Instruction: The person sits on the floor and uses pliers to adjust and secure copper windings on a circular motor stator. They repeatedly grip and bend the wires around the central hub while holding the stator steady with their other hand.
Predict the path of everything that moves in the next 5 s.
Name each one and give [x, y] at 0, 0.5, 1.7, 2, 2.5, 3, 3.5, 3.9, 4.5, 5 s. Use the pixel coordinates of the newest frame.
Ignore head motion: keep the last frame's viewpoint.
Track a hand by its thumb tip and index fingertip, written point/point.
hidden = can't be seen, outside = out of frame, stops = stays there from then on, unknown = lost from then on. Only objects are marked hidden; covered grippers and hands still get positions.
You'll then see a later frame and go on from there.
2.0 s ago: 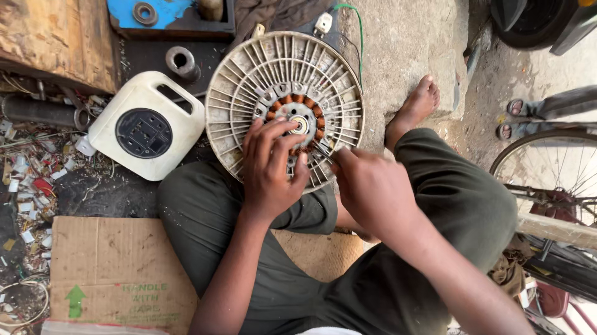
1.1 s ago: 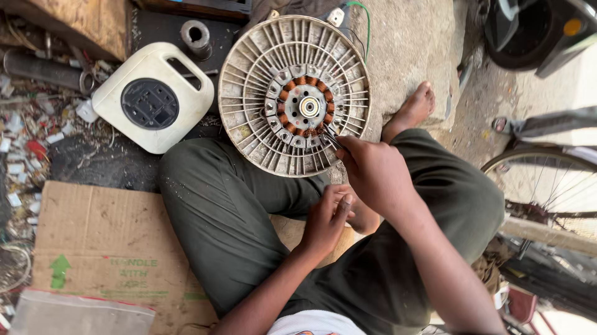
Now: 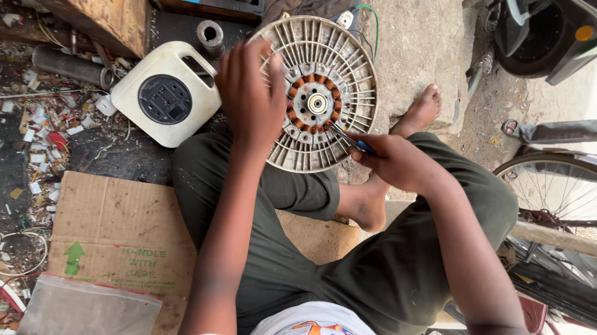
round ribbed fan housing with copper-wound stator: [306, 97] [308, 96] [314, 98] [305, 96] [309, 96] [306, 98] [314, 103] [316, 97] stops
blue-handled pliers: [353, 140] [349, 144] [356, 137] [350, 128] [357, 125] [351, 136] [369, 146] [357, 148] [357, 147] [356, 143]
left hand: [275, 61]/[269, 49] [296, 49]/[284, 36] [287, 47]/[287, 39] [279, 53]/[277, 45] [284, 52]/[278, 49] [278, 48]/[273, 46] [287, 55]/[285, 54] stops
right hand: [350, 158]/[345, 136] [345, 155]/[341, 131] [359, 144]/[380, 147] [352, 137]/[382, 143] [355, 134]/[386, 137] [349, 148]/[371, 163] [361, 152]/[366, 142] [354, 164]/[362, 160] [353, 153]/[349, 156] [356, 154]/[368, 156]

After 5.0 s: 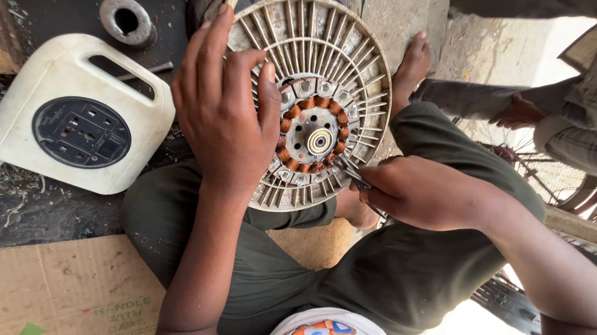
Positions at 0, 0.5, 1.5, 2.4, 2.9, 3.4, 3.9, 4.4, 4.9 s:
round ribbed fan housing with copper-wound stator: [304, 112] [303, 111] [287, 124] [292, 127] [300, 122] [307, 131] [298, 120] [308, 118] [306, 117]
blue-handled pliers: [357, 179] [359, 172] [355, 175] [368, 171] [362, 185] [378, 183] [382, 175] [374, 179] [370, 185]
left hand: [265, 65]/[260, 60] [266, 70]/[257, 63] [269, 70]/[253, 82] [267, 70]/[253, 74] [263, 71]/[253, 74] [341, 163]/[310, 120] [320, 159]/[317, 110] [325, 168]/[338, 114] [323, 162]/[337, 110]
right hand: [360, 200]/[372, 194] [356, 193]/[357, 178] [353, 190]/[353, 181] [357, 189]/[366, 176] [361, 211]/[357, 198] [377, 198]/[377, 184] [376, 197]/[373, 185] [372, 194]/[373, 181] [379, 203]/[363, 172]

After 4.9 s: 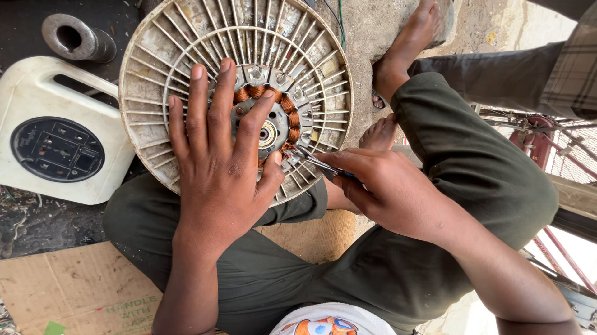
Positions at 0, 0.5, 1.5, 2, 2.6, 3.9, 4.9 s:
round ribbed fan housing with copper-wound stator: [242, 106] [240, 111] [221, 121] [221, 124] [215, 143] [232, 157] [225, 142]
blue-handled pliers: [328, 167] [312, 163] [306, 159] [310, 155] [299, 169] [283, 201] [279, 188]
left hand: [274, 149]/[268, 95] [272, 157]/[264, 103] [264, 164]/[248, 117] [268, 168]/[249, 121] [200, 143]/[186, 113] [194, 172]/[163, 164] [210, 88]/[169, 33]
right hand: [339, 184]/[319, 154] [333, 187]/[316, 161] [335, 171]/[335, 158] [319, 169]/[329, 160] [299, 200]/[316, 176] [286, 220]/[300, 206] [275, 197]/[298, 191]

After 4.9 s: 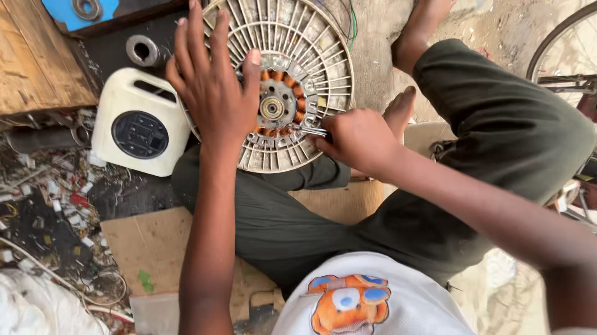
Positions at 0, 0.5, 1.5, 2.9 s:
round ribbed fan housing with copper-wound stator: [268, 87] [268, 74] [269, 82] [266, 86]
blue-handled pliers: [317, 132] [344, 123] [329, 111] [325, 129]
left hand: [252, 43]/[222, 5] [241, 41]/[212, 9] [304, 126]/[303, 127] [304, 124]/[291, 103]
right hand: [313, 138]/[334, 135] [340, 134]/[353, 133] [339, 126]/[350, 119] [336, 138]/[339, 135]

